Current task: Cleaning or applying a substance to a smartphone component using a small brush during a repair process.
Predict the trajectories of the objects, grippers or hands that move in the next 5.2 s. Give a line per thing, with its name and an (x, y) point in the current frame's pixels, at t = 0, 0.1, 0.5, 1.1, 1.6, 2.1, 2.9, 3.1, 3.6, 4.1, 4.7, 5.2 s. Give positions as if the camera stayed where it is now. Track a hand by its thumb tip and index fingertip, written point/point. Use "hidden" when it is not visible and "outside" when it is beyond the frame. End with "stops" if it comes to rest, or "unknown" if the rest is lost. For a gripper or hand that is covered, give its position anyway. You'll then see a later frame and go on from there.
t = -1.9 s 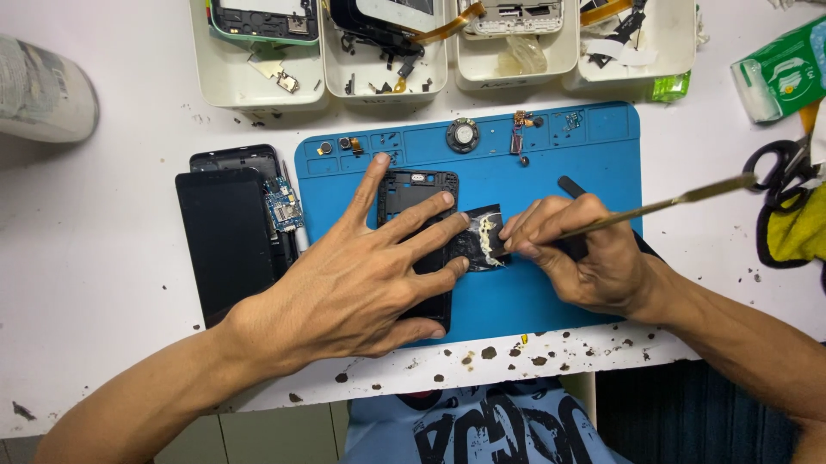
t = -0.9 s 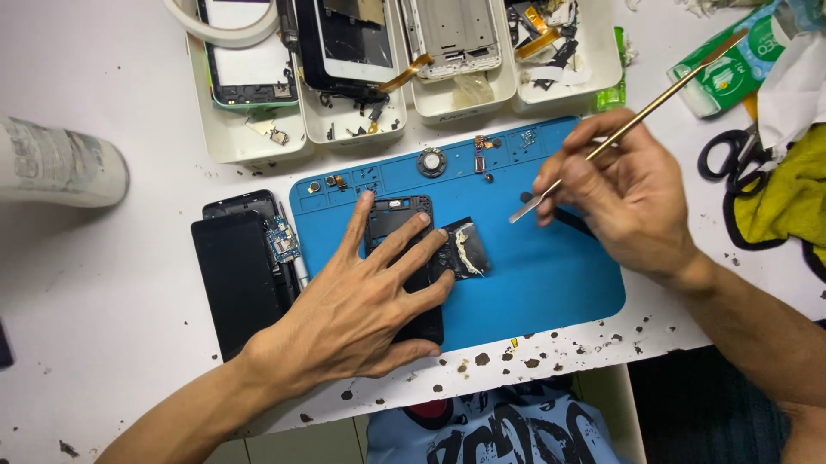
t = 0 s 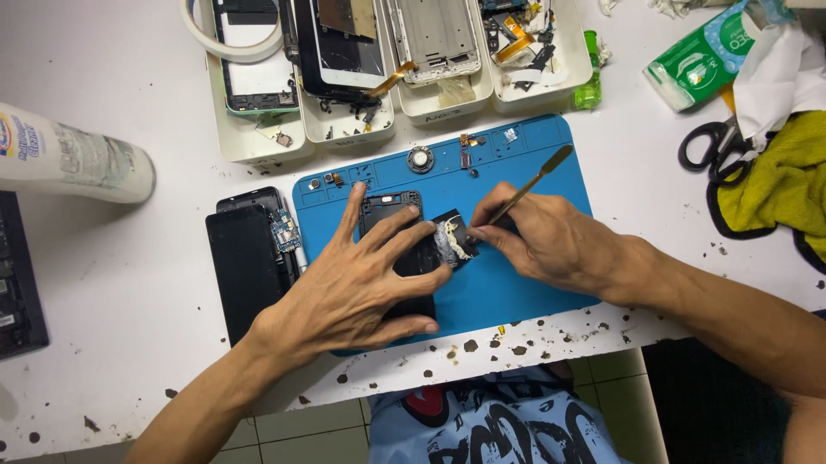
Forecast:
long brass spatula tool: (520, 195) (520, 196) (513, 199) (527, 198) (536, 195) (538, 203) (537, 196) (537, 195) (529, 197) (530, 199) (534, 193) (539, 185)
black phone midframe: (398, 262) (398, 262) (397, 270) (390, 277) (391, 274) (389, 273) (384, 276) (379, 283) (397, 272) (411, 259) (418, 256) (416, 253)
left hand: (441, 331)/(446, 275) (434, 332)/(450, 275) (413, 290)/(439, 255) (402, 272)/(415, 235) (401, 363)/(383, 214) (398, 353)/(388, 224) (398, 356)/(371, 224) (398, 363)/(374, 229) (427, 361)/(401, 239) (437, 334)/(422, 208) (448, 335)/(424, 211) (442, 331)/(442, 239)

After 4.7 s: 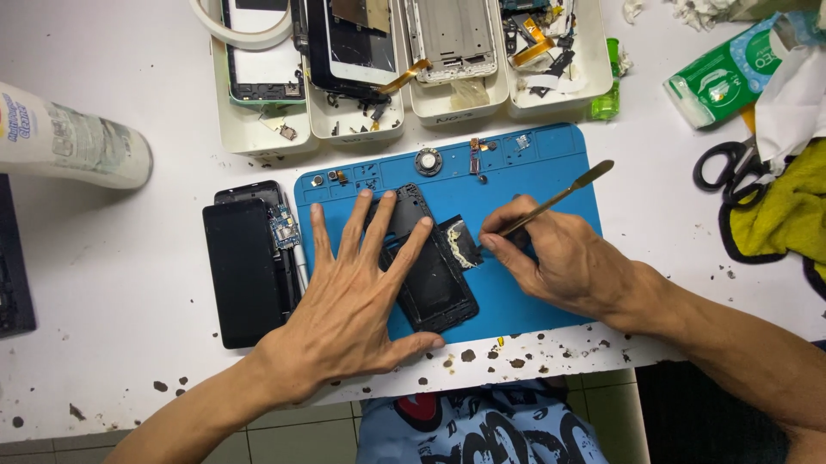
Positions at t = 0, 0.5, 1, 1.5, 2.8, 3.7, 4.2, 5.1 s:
long brass spatula tool: (545, 206) (551, 198) (555, 206) (549, 214) (540, 189) (543, 214) (546, 190) (539, 208)
left hand: (447, 345)/(431, 218) (441, 341)/(447, 247) (448, 324)/(446, 244) (444, 328)/(448, 247) (444, 332)/(442, 250) stops
right hand: (487, 247)/(489, 226) (489, 240)/(489, 220) (488, 243)/(489, 224) (480, 247)/(482, 239) (467, 233)/(477, 218) (470, 241)/(475, 230) (476, 231)/(481, 220) (470, 241)/(474, 233)

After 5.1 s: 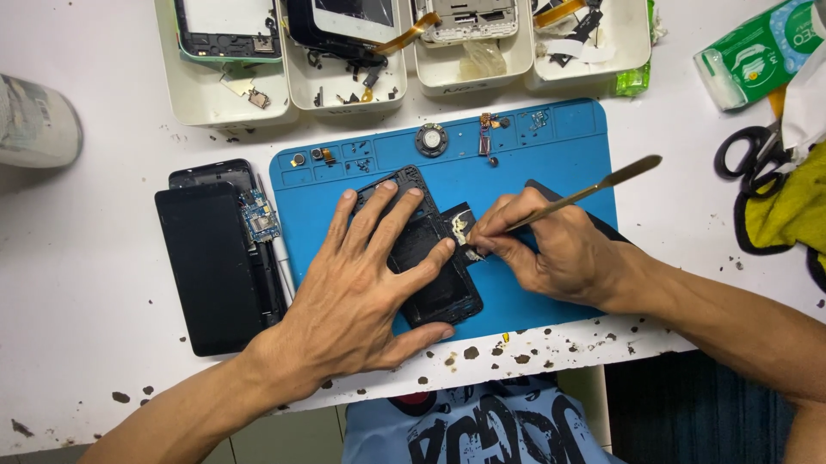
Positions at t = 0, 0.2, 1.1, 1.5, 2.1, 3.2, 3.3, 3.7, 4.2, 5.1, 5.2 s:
long brass spatula tool: (565, 202) (567, 186) (571, 201) (577, 199) (588, 172) (581, 200) (586, 187) (585, 194) (583, 187) (579, 180) (576, 203)
left hand: (451, 335)/(451, 247) (452, 336)/(453, 246) (455, 339)/(459, 242) stops
right hand: (484, 237)/(489, 228) (488, 233)/(495, 220) (482, 246)/(503, 237) (483, 241)/(508, 230) (493, 229)/(523, 213) (487, 239)/(511, 233) (490, 238)/(516, 226) (489, 241)/(515, 232) (490, 244)/(518, 234) (492, 247)/(519, 237) (491, 245)/(513, 244)

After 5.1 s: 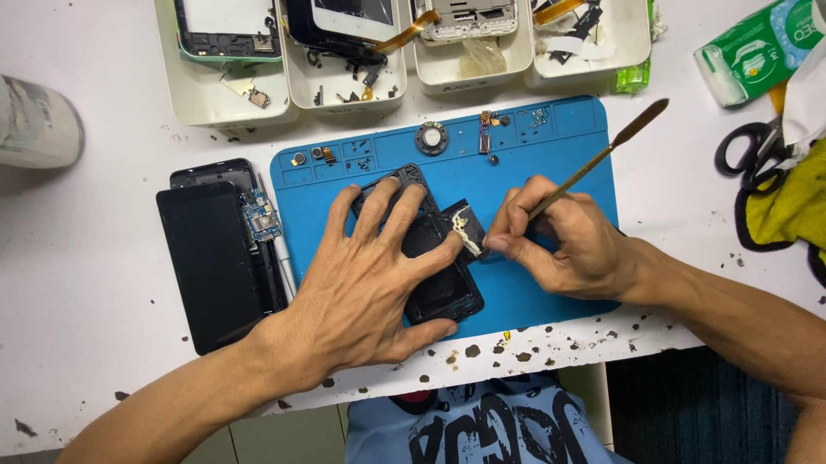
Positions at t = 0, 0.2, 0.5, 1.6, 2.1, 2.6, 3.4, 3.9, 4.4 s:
long brass spatula tool: (577, 177) (574, 199) (581, 174) (577, 180) (577, 186) (570, 202) (573, 206) (581, 180) (582, 158)
right hand: (491, 244)/(517, 233) (490, 242)/(511, 241) (496, 239)/(524, 229) (495, 236)/(530, 240) (493, 243)/(525, 244) (488, 251)/(512, 245) (486, 242)/(507, 238) (488, 231)/(516, 226) (471, 216)/(503, 200)

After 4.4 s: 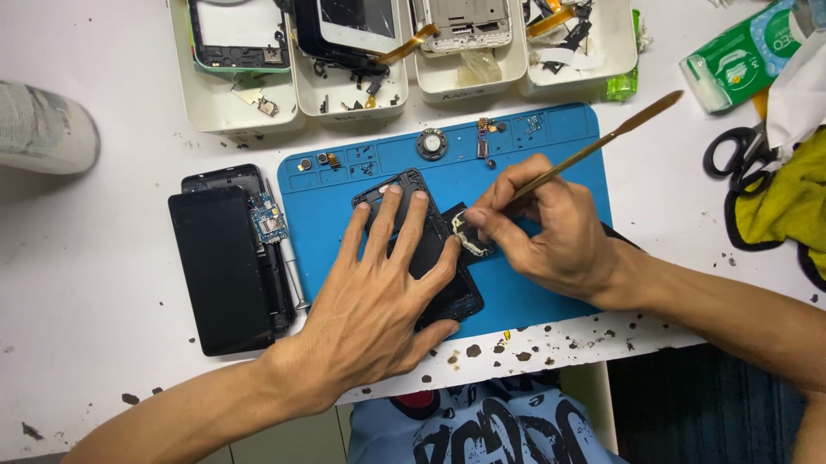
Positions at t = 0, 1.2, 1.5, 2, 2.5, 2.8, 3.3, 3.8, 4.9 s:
long brass spatula tool: (573, 160) (558, 188) (568, 178) (562, 197) (567, 191) (569, 195) (577, 183) (571, 178) (572, 147)
right hand: (469, 216)/(499, 200) (463, 222)/(488, 208) (467, 215)/(493, 205) (464, 221)/(486, 210) (470, 215)/(494, 207) (470, 215)/(495, 207) (475, 207)/(501, 200) (468, 210)/(496, 200) (477, 198)/(504, 188)

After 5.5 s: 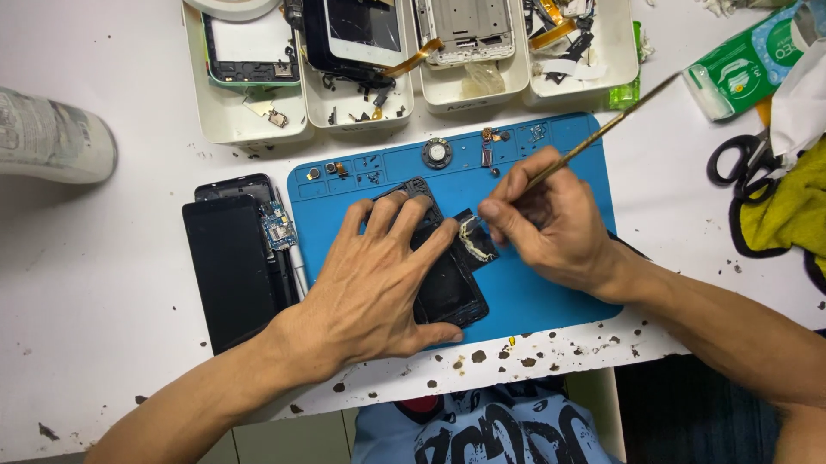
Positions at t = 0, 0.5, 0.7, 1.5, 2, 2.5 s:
long brass spatula tool: (576, 151) (570, 197) (562, 203) (567, 196) stops
right hand: (484, 208)/(514, 196) (481, 232)/(497, 227) (474, 238)/(490, 232) (478, 234)/(495, 229) stops

